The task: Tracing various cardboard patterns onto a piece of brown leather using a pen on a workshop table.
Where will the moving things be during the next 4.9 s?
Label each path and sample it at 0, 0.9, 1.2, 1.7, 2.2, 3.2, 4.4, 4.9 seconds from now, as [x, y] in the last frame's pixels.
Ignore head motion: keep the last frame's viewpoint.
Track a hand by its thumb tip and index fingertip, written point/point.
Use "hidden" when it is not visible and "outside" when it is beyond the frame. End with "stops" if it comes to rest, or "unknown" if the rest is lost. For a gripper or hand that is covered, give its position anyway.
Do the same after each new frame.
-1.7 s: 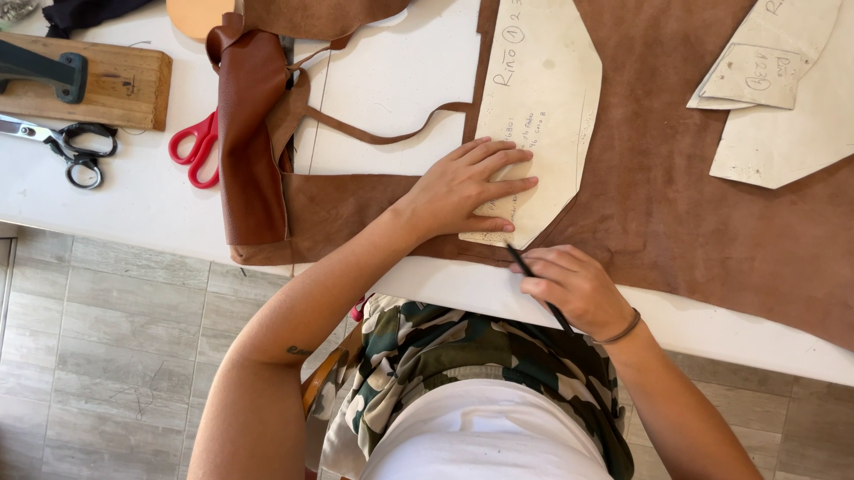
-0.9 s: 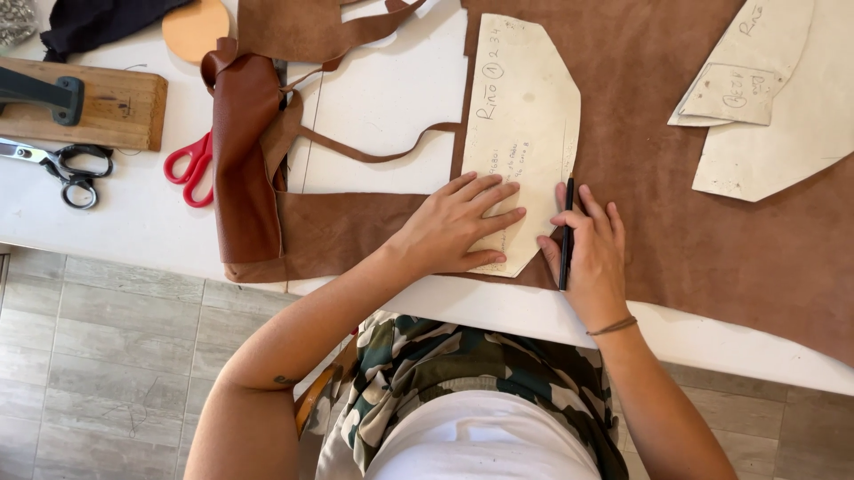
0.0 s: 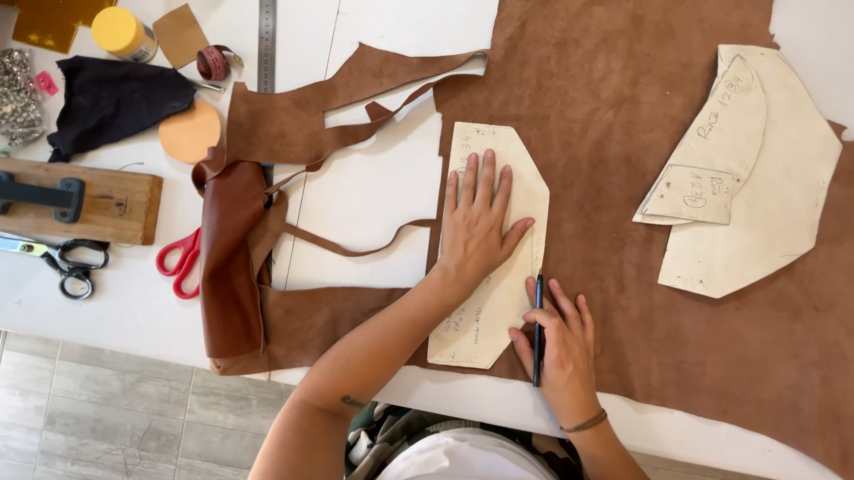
black pen: [538, 329] [542, 330] [540, 329] [537, 329] [519, 163] [501, 104] [478, 229] [465, 301]
left hand: [533, 216]/[506, 166] [533, 219]/[507, 167] [534, 219]/[507, 168] [534, 219]/[506, 169] [533, 225]/[512, 173] [524, 224]/[514, 209] [548, 277]/[521, 240] [560, 258]/[516, 209]
right hand: [513, 328]/[529, 325] [520, 325]/[532, 326] [518, 327]/[530, 325] [516, 328]/[528, 326] [500, 150]/[484, 145] [478, 111]/[482, 109] [455, 242]/[459, 234] [440, 315]/[446, 304]

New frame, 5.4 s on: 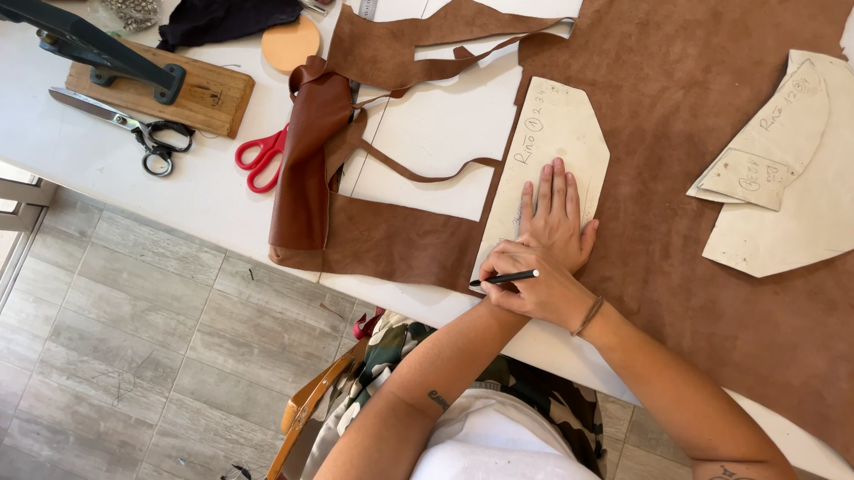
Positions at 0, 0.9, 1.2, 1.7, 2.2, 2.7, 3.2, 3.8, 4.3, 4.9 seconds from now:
black pen: [504, 279] [503, 289] [502, 291] [689, 222] [752, 200] [626, 299] [768, 283] [638, 305] [630, 310] [625, 306]
long angular cardboard pattern with handwritten notes: [543, 191] [543, 192] [541, 195] [534, 207] [535, 205] [433, 125] [408, 124] stops
half-moon cardboard pattern: [775, 135] [775, 135] [775, 135] [775, 135] [783, 149] [649, 218] [645, 230] [628, 254] stops
small trapezoid cardboard pattern: [746, 179] [746, 179] [746, 179] [746, 179] [731, 186] [612, 281] [739, 254] [713, 233] stops
left hand: [596, 224]/[569, 175] [595, 225]/[569, 176] [596, 226]/[570, 178] [592, 246]/[563, 184] [557, 229]/[509, 144] [437, 119]/[389, 56] [650, 254]/[668, 195] [602, 245]/[627, 218] [595, 229]/[608, 209] [598, 242]/[615, 206]
right hand: [480, 287]/[487, 279] [481, 291]/[491, 289] [481, 293]/[487, 289] [667, 205]/[674, 193] [710, 198]/[754, 179] [601, 299]/[615, 270] [740, 259]/[761, 240] [584, 317]/[631, 267] [575, 323]/[621, 276] [575, 308]/[621, 272]

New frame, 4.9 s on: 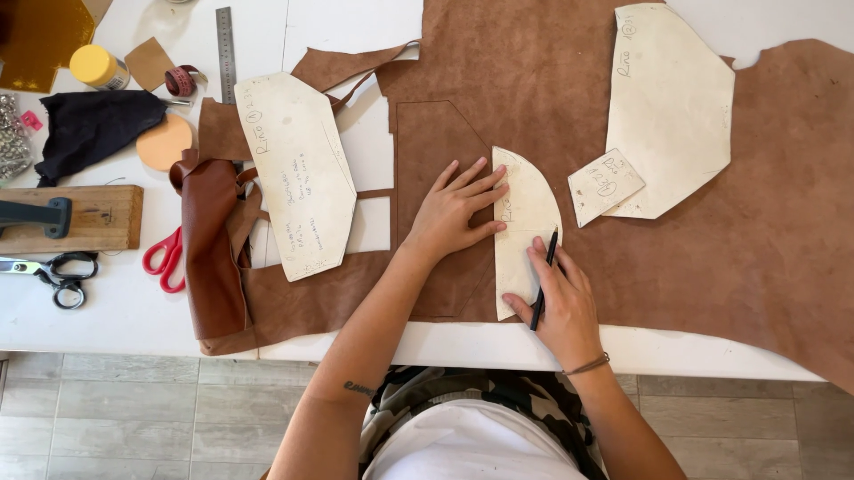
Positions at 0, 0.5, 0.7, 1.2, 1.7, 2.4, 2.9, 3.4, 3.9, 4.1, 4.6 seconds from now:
black pen: [544, 279] [544, 278] [545, 277] [543, 277] [545, 277] [545, 280] [560, 148] [535, 127] stops
left hand: [506, 227]/[510, 189] [466, 187]/[469, 151] [510, 220]/[507, 179] [512, 232]/[508, 185] [519, 248]/[508, 183] [517, 253]/[520, 193] [547, 236]/[518, 190] [542, 235]/[523, 180] stops
right hand: [503, 296]/[529, 250] [505, 294]/[529, 249] [502, 295]/[531, 249] [501, 294]/[528, 250] [504, 297]/[530, 253] [519, 285]/[529, 252] [536, 149]/[527, 133] [513, 134]/[514, 135] stops

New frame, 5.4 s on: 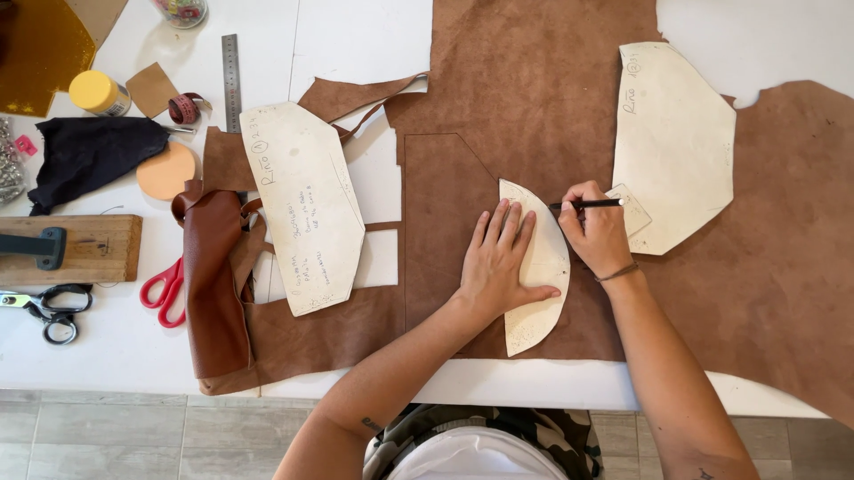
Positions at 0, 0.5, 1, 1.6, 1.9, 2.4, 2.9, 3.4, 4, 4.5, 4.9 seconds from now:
black pen: [586, 204] [602, 250] [604, 295] [588, 316] [571, 329] [544, 340] [537, 343] [556, 324] [541, 301] [543, 325] [548, 359]
left hand: [560, 299]/[533, 214] [559, 297]/[532, 217] [560, 297]/[533, 217] [560, 296]/[533, 217] [559, 298]/[536, 232] [560, 294]/[536, 235] [559, 294]/[535, 236] [538, 262]/[529, 236] [513, 243]/[520, 233] stops
right hand: [566, 202]/[569, 202] [581, 247]/[583, 248] [581, 291]/[583, 292] [562, 322]/[565, 323] [549, 332]/[553, 334] [524, 346]/[528, 347] [517, 350]/[521, 351] [535, 319]/[533, 316] [521, 298]/[523, 294] [517, 321]/[519, 319] [524, 357]/[529, 357]

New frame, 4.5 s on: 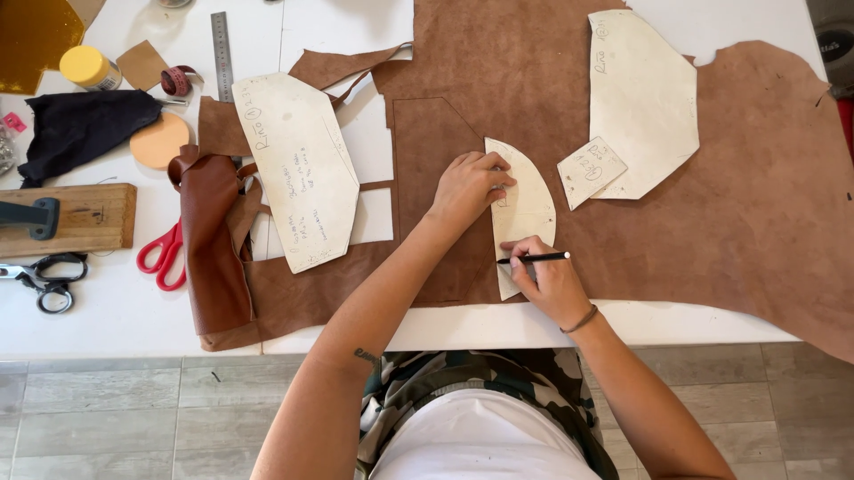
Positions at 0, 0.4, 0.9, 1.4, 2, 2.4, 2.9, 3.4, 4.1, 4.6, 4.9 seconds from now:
black pen: [534, 259] [540, 290] [544, 293] [555, 292] [624, 165] [645, 150] [565, 114] [622, 146] [626, 279] [637, 271] [638, 273]
half-moon cardboard pattern: [522, 219] [523, 218] [524, 216] [522, 217] [523, 212] [436, 181] [384, 197] stops
small trapezoid cardboard pattern: [590, 171] [590, 171] [590, 171] [590, 171] [583, 172] [601, 162] [527, 154] [587, 173] [570, 273] stops
left hand: [501, 196]/[505, 187] [502, 194]/[507, 185] [503, 194]/[508, 184] [502, 195]/[506, 187] [540, 253]/[519, 176] [459, 212]/[427, 147] [466, 195]/[443, 149] [528, 242]/[521, 170] [542, 289]/[552, 251] [546, 292]/[552, 280] [548, 293]/[553, 279]
right hand: [509, 257]/[512, 256] [518, 290]/[522, 290] [519, 294]/[522, 295] [531, 290]/[533, 294] [573, 180]/[617, 153] [598, 159]/[638, 134] [536, 130]/[554, 113] [611, 158]/[617, 151] [588, 271]/[616, 273] [590, 270]/[623, 263] [593, 269]/[621, 263]

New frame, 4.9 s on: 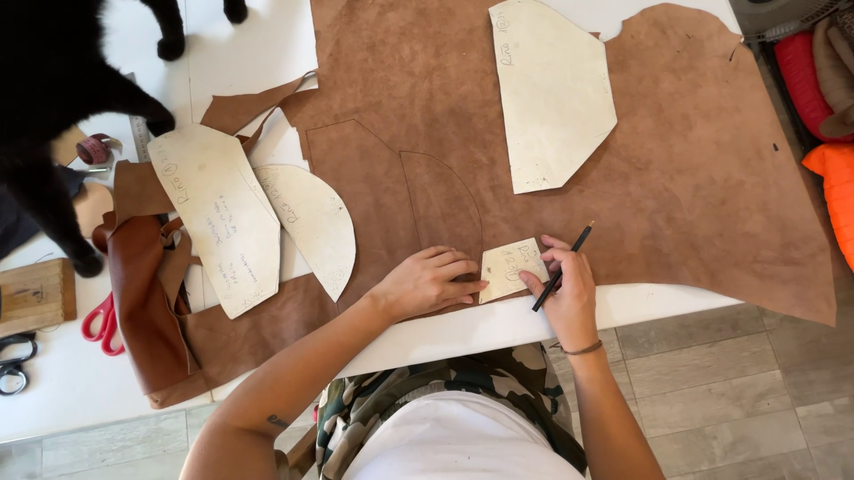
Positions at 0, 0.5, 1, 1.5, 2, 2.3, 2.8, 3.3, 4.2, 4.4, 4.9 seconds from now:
black pen: [563, 267] [550, 275] [545, 277] [543, 280] [541, 280] [546, 278] [556, 247] [530, 239] [585, 236] [586, 246] [581, 262]
left hand: [477, 301]/[482, 285] [474, 307]/[480, 284] [473, 304]/[479, 286] [469, 310]/[480, 293] [472, 307]/[478, 292] [493, 290]/[490, 284] [508, 292]/[517, 279] [507, 290]/[518, 278] [502, 287]/[515, 285] [513, 283]/[519, 282] [509, 299]/[523, 280]
right hand: [521, 269]/[545, 260] [509, 290]/[530, 267] [506, 287]/[527, 270] [505, 292]/[526, 277] [501, 291]/[523, 277] [527, 272]/[525, 268] [531, 243]/[527, 234] [504, 242]/[505, 238] [560, 236]/[561, 236] [562, 239]/[563, 240] [558, 252]/[559, 253]

